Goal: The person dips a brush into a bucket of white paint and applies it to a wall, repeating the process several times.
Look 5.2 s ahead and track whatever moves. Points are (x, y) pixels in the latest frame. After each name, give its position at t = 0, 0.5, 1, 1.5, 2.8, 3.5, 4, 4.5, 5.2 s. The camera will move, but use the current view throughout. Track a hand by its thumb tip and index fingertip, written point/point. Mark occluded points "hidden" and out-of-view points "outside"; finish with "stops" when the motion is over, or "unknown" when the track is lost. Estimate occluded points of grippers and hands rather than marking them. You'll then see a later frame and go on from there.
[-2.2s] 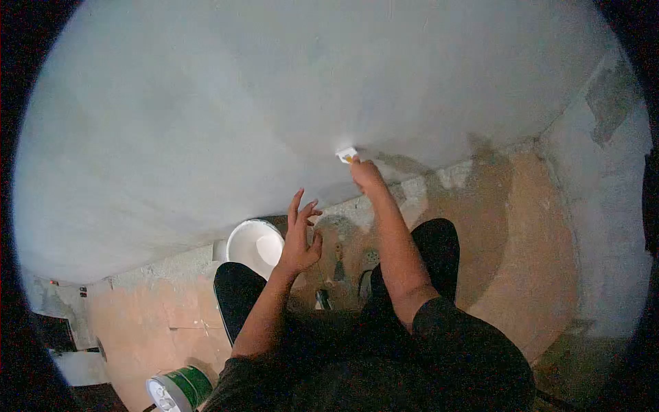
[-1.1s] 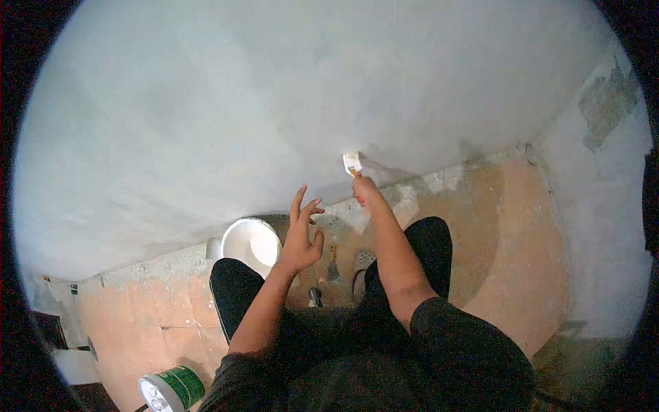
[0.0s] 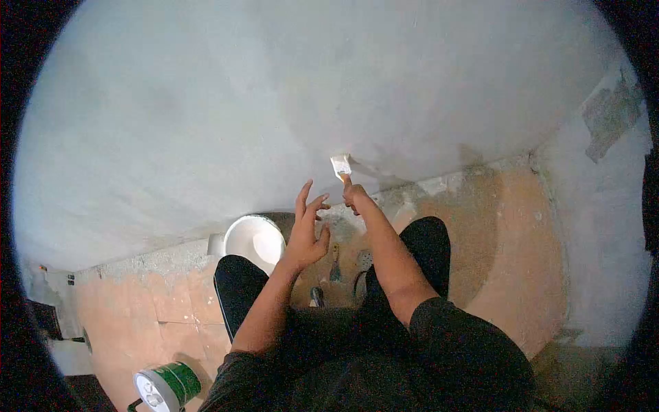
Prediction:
paintbrush with yellow handle: (343, 172) (334, 84) (324, 169) (292, 74) (291, 217) (266, 244) (267, 245) (271, 248) (277, 251)
left hand: (324, 225)/(327, 195) (315, 221)/(318, 190) (304, 216)/(304, 186) (294, 214)/(292, 182) (228, 245)/(222, 229) (217, 246)/(211, 235) (221, 247)/(215, 237) (225, 246)/(219, 236) (228, 247)/(222, 238)
right hand: (344, 173)/(345, 199) (350, 94)/(340, 128) (323, 175)/(325, 196) (300, 63)/(298, 88) (294, 226)/(299, 229) (265, 243)/(270, 239) (267, 243)/(270, 240) (270, 248)/(271, 247) (282, 259)/(289, 258)

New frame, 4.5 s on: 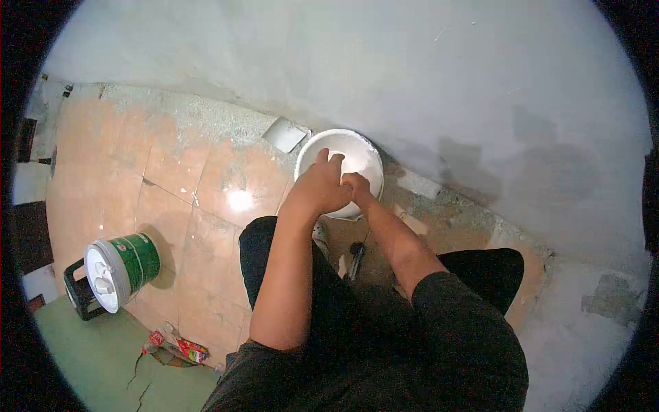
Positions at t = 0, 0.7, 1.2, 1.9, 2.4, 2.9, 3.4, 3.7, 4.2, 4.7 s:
paintbrush with yellow handle: (346, 186) (351, 194) (361, 201) (364, 202) (366, 197) (366, 201) (429, 197) (486, 211) (595, 218) hidden
left hand: (347, 182)/(337, 157) (347, 185)/(337, 160) (350, 191)/(339, 166) (350, 193)/(340, 169) (351, 193)/(342, 169) (335, 191)/(333, 168) (346, 200)/(346, 193) (387, 234)/(387, 217) (557, 267)/(577, 242) unknown
right hand: (343, 185)/(344, 183) (352, 207)/(358, 210) (367, 222)/(372, 221) (373, 221)/(375, 220) (378, 217)/(380, 213) (372, 217)/(372, 217) (424, 225)/(422, 220) (480, 234)/(470, 231) (584, 239)/(593, 226) unknown

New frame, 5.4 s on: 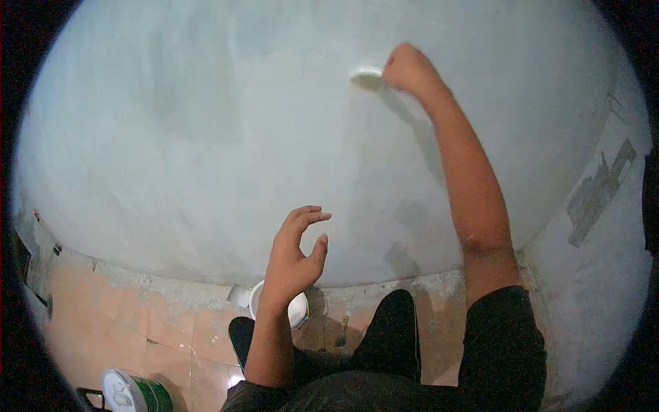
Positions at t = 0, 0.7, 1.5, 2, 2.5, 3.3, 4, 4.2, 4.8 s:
paintbrush with yellow handle: (375, 75) (361, 182) (360, 111) (351, 212) (366, 119) (357, 190) (348, 236) (345, 240) (355, 253)
left hand: (322, 238)/(328, 216) (323, 246)/(325, 225) (334, 261)/(343, 239) (332, 281)/(340, 261) (335, 277)/(343, 258) (340, 290)/(347, 275) (335, 296)/(340, 284) (338, 283)/(338, 279) (356, 274)/(360, 278)
right hand: (395, 72)/(395, 72) (364, 196)/(364, 195) (360, 126)/(351, 139) (350, 218)/(344, 223) (373, 127)/(364, 146) (360, 189)/(361, 196) (349, 243)/(347, 256) (349, 248)/(344, 264) (356, 267)/(342, 271)

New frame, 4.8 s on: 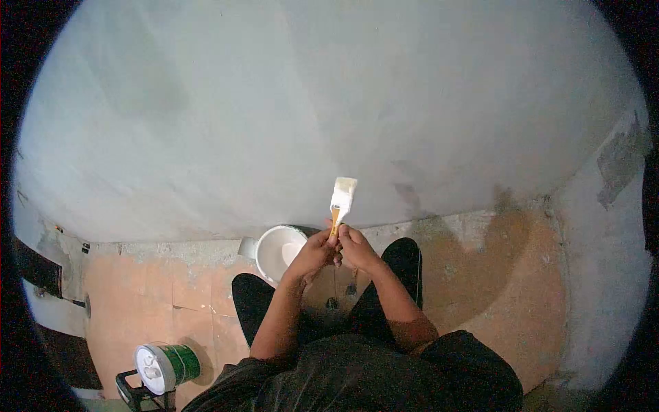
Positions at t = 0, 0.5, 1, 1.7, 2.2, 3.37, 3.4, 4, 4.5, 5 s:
paintbrush with yellow handle: (339, 208) (311, 113) (331, 169) (291, 67) (324, 144) (308, 76) (312, 87) (303, 78) (313, 73) (335, 173)
left hand: (338, 236)/(345, 238) (313, 135)/(324, 148) (340, 186)/(342, 194) (295, 76)/(306, 90) (334, 164)/(335, 169) (311, 101)/(321, 111) (314, 111)/(324, 121) (315, 93)/(315, 104) (316, 93)/(323, 104) (336, 188)/(339, 195)
right hand: (341, 224)/(328, 227) (375, 214)/(355, 224) (370, 209)/(351, 223) (364, 210)/(353, 219) (351, 227)/(346, 232) (351, 210)/(347, 214) (351, 211)/(347, 215) (352, 216)/(348, 219) (355, 214)/(352, 219) (367, 229)/(362, 233)

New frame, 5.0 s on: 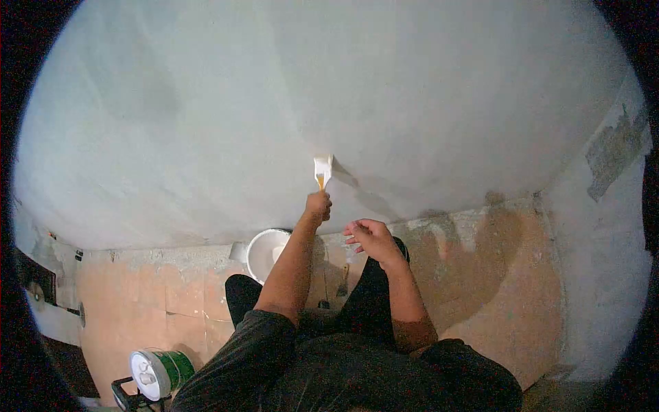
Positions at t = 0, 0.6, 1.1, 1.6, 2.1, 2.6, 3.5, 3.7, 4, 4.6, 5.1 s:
paintbrush with yellow handle: (322, 176) (311, 122) (308, 146) (326, 196) (300, 92) (333, 173) (306, 152) (327, 202) (325, 210) (323, 244) (298, 259)
left hand: (324, 190)/(326, 198) (306, 125)/(314, 141) (309, 156)/(317, 167) (330, 206)/(327, 214) (303, 113)/(312, 128) (332, 183)/(335, 193) (314, 167)/(318, 179) (327, 211)/(334, 219) (326, 220)/(337, 227) (269, 249)/(257, 247) (238, 243)/(234, 239)
right hand: (352, 226)/(348, 230) (351, 229)/(346, 233) (349, 226)/(346, 230) (354, 228)/(353, 230) (354, 225)/(354, 227) (352, 221)/(351, 224) (335, 229)/(335, 231) (331, 234)/(338, 236) (332, 242)/(342, 238) (327, 267)/(326, 270) (306, 266)/(312, 266)

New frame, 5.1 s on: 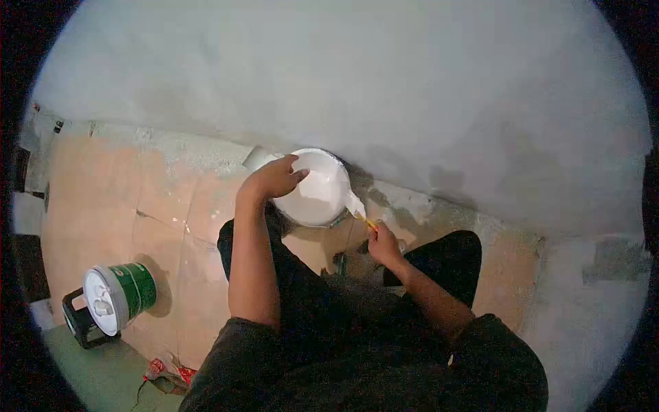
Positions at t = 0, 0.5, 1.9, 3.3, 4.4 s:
paintbrush with yellow handle: (360, 213) (323, 184) (327, 202) (341, 202) (350, 201)
left hand: (307, 172)/(293, 160) (306, 167)/(291, 158) (306, 170)/(290, 160) (323, 182)/(310, 165) (325, 150)/(325, 133)
right hand: (370, 226)/(374, 227) (327, 182)/(330, 180) (332, 207)/(332, 212) (354, 219)/(352, 209) (365, 208)/(355, 214)

